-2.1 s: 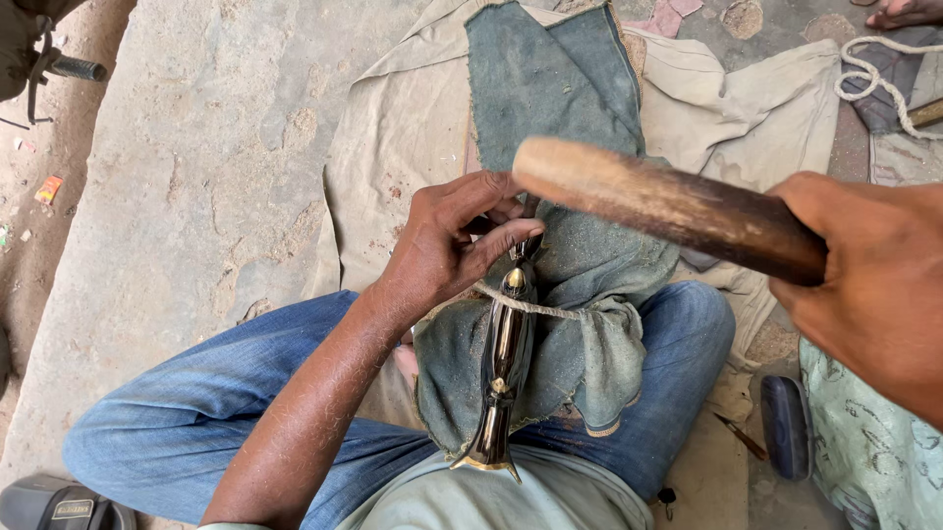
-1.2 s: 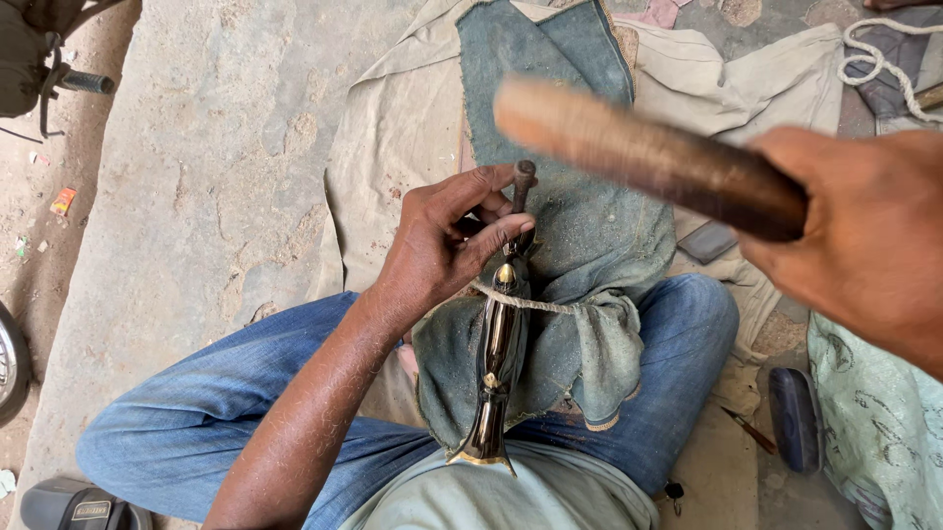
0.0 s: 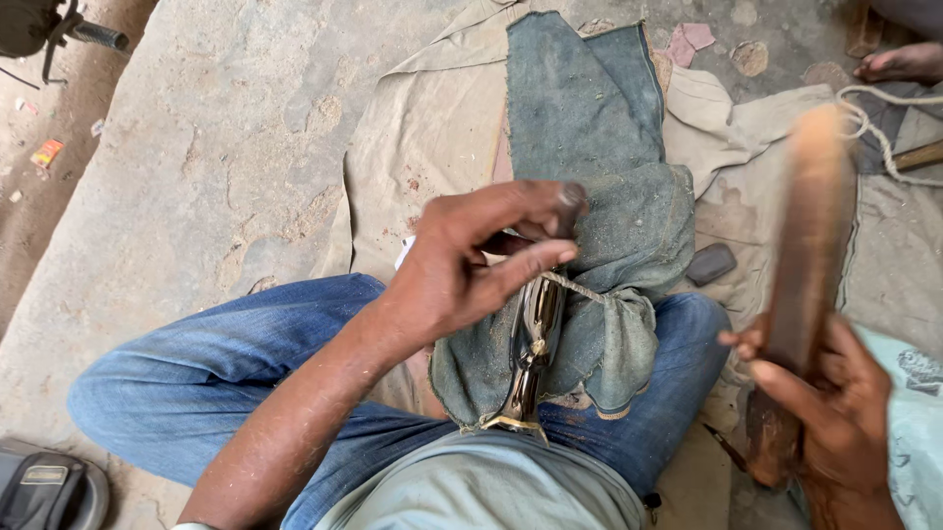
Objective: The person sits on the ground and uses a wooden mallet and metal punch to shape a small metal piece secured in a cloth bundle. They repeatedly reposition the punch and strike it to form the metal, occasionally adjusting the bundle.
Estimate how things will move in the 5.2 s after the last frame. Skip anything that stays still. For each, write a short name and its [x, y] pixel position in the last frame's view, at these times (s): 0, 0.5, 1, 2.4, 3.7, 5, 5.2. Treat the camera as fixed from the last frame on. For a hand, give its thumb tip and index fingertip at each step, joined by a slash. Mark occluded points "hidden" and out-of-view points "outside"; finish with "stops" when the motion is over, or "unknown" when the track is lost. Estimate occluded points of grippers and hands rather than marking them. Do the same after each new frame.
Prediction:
wooden mallet stick: [799, 294] [855, 267] [850, 260] outside [777, 426] [781, 426] [734, 423]
dark metal punch: [566, 215] [607, 228] [617, 234] [566, 287] [537, 355] [516, 329] [524, 343]
left hand: [568, 256]/[578, 202] [602, 260]/[616, 204] [607, 265]/[622, 209] [574, 330]/[577, 275] [531, 346]/[542, 318] [532, 335]/[528, 304] [532, 334]/[536, 309]
right hand: [760, 368]/[768, 315] [893, 330]/[884, 289] outside [929, 333]/outside [873, 411]/[866, 343] [848, 421]/[866, 352] [826, 412]/[857, 360]

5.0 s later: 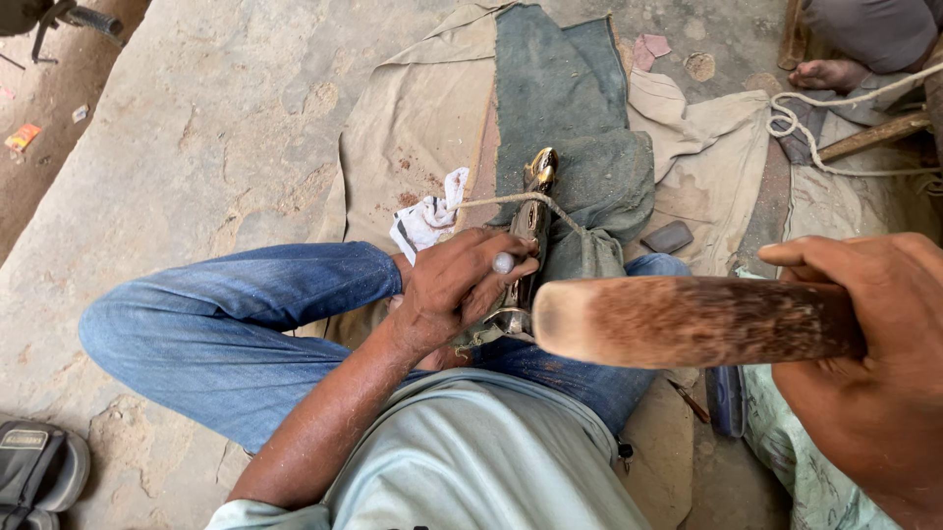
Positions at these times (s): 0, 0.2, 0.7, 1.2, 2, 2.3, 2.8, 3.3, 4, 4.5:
wooden mallet stick: [722, 321] [688, 333] [688, 299] [683, 358] hidden hidden hidden hidden [588, 361] [781, 289]
dark metal punch: [504, 268] [511, 281] [504, 268] [495, 252] [469, 285] [511, 296] [473, 246] [454, 223] [566, 267] [540, 292]
shiny brass figurine: [529, 236] [529, 236] [529, 236] [529, 236] [543, 226] [550, 220] [530, 220] [545, 252] [540, 239] [540, 239]
left hand: [517, 276]/[515, 243] [517, 274]/[522, 248] [517, 297]/[543, 272] [521, 233]/[521, 224] [501, 268]/[505, 261] [527, 291]/[529, 285] [461, 275]/[480, 244] [475, 237]/[484, 218] [560, 284]/[577, 243] [531, 294]/[560, 256]
right hand: [773, 313]/[780, 246] [758, 318]/[777, 263] [787, 299]/[786, 256] [658, 373]/[679, 347] [536, 336]/[533, 297] [561, 362]/[534, 317] [533, 354]/[513, 317] [578, 381]/[559, 355] [569, 262]/[577, 232] [695, 302]/[729, 284]

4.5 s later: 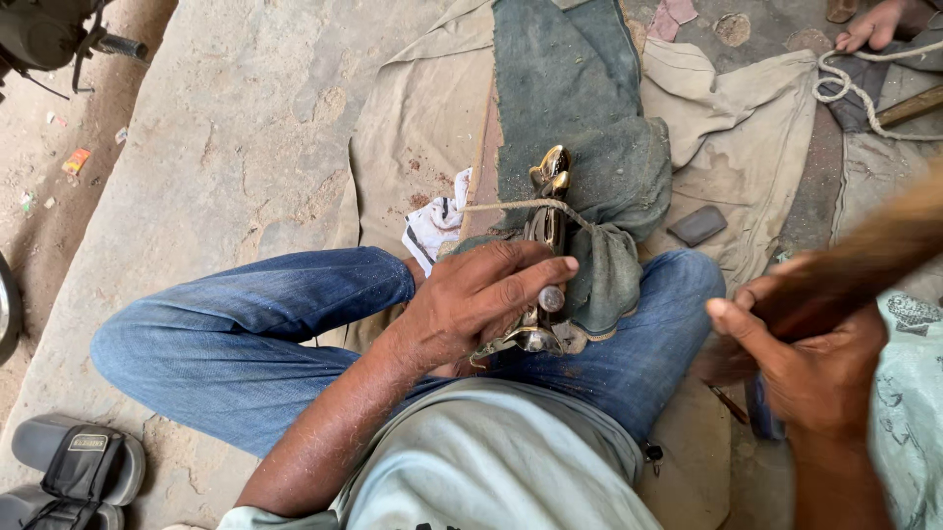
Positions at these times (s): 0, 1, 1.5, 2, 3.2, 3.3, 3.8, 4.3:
wooden mallet stick: [825, 287] [679, 302] [716, 326] [610, 240] [710, 251] [720, 249] [690, 296] [807, 241]
dark metal punch: [547, 302] hidden hidden [469, 243] [534, 285] [528, 275] [493, 245] [458, 214]
left hand: [538, 303]/[565, 264] [533, 280]/[545, 244] [530, 306]/[565, 271] [490, 255]/[482, 240] [538, 281]/[540, 250] [535, 277]/[533, 242] [521, 307]/[541, 270] [484, 226]/[468, 207]
right hand: [725, 303]/[765, 282] [778, 324]/[798, 271] [772, 326]/[794, 285] [551, 289]/[572, 263] [801, 286]/[795, 237] [815, 273]/[819, 229] [813, 291]/[791, 239] [743, 291]/[775, 261]

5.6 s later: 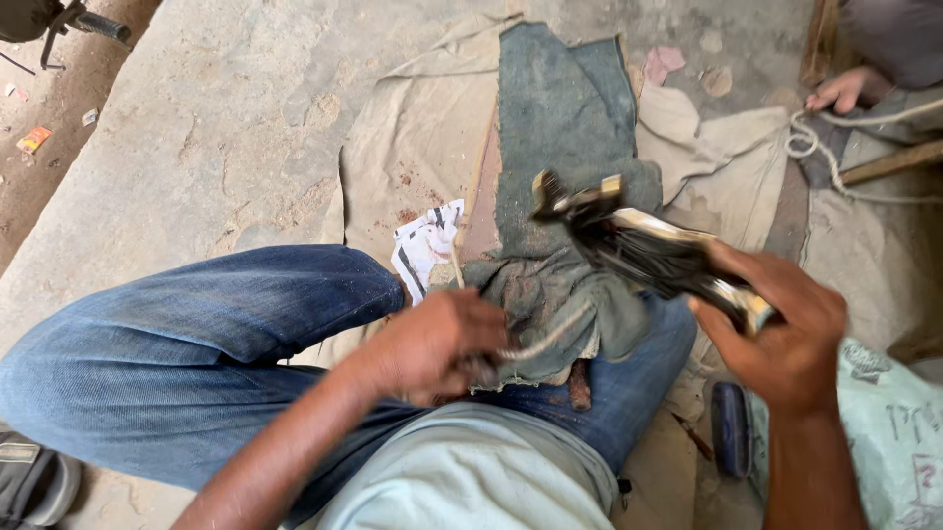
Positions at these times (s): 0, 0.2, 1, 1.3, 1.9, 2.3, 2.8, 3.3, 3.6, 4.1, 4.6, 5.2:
wooden mallet stick: [579, 386] [579, 386] [579, 386] [579, 386] [579, 386] [579, 386] [579, 386] [579, 386] [628, 362] [729, 353] [877, 204] [819, 163]
dark metal punch: hidden hidden hidden hidden hidden hidden hidden hidden hidden [596, 102] [635, 125] [638, 144]
shiny brass figurine: [648, 250] [594, 252] [569, 233] [545, 237] [543, 221] [557, 213] [557, 216] [565, 211] [550, 218] stops
grey-green cloth: [567, 221] [567, 221] [567, 221] [567, 221] [570, 187] [557, 185] stops
thin beige rope: [516, 353] [530, 296] stops
left hand: [487, 366]/[511, 342] [509, 341]/[512, 278] [545, 314]/[526, 232] [523, 304]/[503, 239] [523, 316]/[501, 251] [542, 312]/[519, 223] [537, 322]/[514, 238] [554, 317]/[528, 235] [501, 298]/[503, 242] [598, 133]/[604, 103] [622, 153]/[646, 101] [621, 165]/[648, 129]
right hand: [698, 306]/[722, 257] [665, 259]/[640, 234] [599, 181]/[572, 168] [588, 250]/[591, 169] [552, 219]/[624, 119] [582, 314]/[581, 288] [629, 325]/[639, 304] [553, 268]/[553, 239] [644, 281]/[667, 253] [708, 377]/[731, 344] [798, 292]/[828, 266] [798, 215]/[841, 192]

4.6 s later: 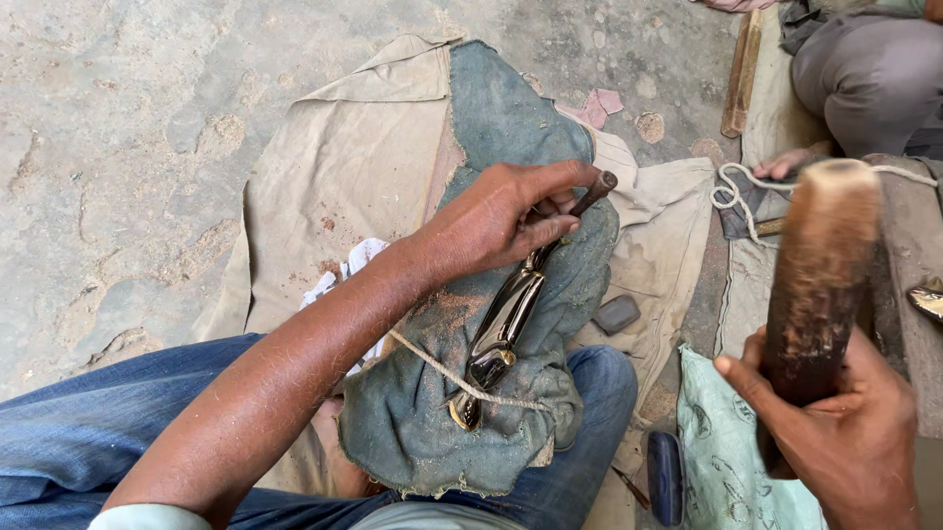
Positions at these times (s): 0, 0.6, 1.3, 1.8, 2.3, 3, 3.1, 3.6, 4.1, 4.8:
wooden mallet stick: [813, 309] [767, 271] [763, 264] [701, 278] [707, 255] [788, 234] [698, 263] [829, 223] [733, 217] [830, 201]
dark metal punch: [586, 200] [592, 228] [577, 224] [574, 226] [571, 220] [567, 219] [563, 223] [568, 210] stops
left hand: [573, 227]/[599, 178] [574, 247]/[602, 213] [568, 241]/[590, 205] [570, 241]/[596, 211] [562, 244]/[577, 208] [562, 243]/[580, 200] [562, 241]/[582, 200] [566, 237]/[580, 180] [563, 239]/[576, 189] [562, 239]/[573, 187]
right hand: [736, 373]/[762, 349] [739, 304]/[778, 287] [739, 311]/[772, 275] [727, 320]/[752, 282] [721, 298]/[747, 266] [724, 292]/[751, 253] [723, 295]/[748, 262] [730, 293]/[765, 262] [768, 272]/[775, 247] [746, 242]/[784, 193]

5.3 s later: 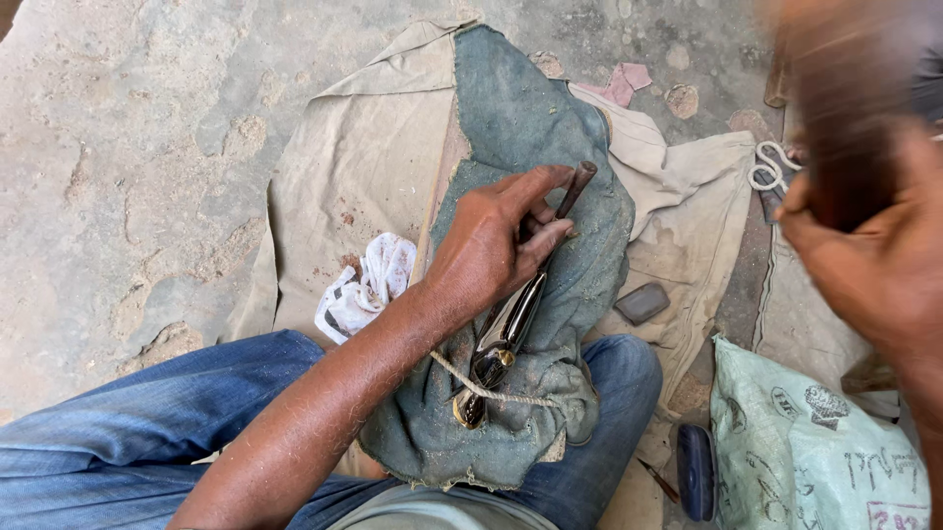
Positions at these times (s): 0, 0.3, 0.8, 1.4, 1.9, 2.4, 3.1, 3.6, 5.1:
wooden mallet stick: [852, 125] [873, 161] [850, 152] [849, 167] [827, 166] [726, 134] [807, 177] [814, 274] [837, 286]
dark metal punch: [569, 199] [571, 201] [572, 201] [566, 205] [557, 201] [547, 201] [547, 204] [555, 225] [581, 236]
left hand: [566, 227]/[577, 171] [567, 228]/[581, 166] [566, 231]/[576, 174] [557, 235]/[572, 179] [552, 230]/[558, 180] [543, 232]/[549, 180] [542, 237]/[549, 187] [556, 256]/[552, 215] [572, 262]/[591, 214]
right hand: [803, 242]/[789, 200] [783, 217]/[810, 154] [772, 238]/[803, 173] [751, 241]/[775, 186] [752, 232]/[771, 187] [737, 225]/[747, 181] [721, 211]/[731, 162] [761, 332]/[810, 269] [765, 347]/[796, 341]

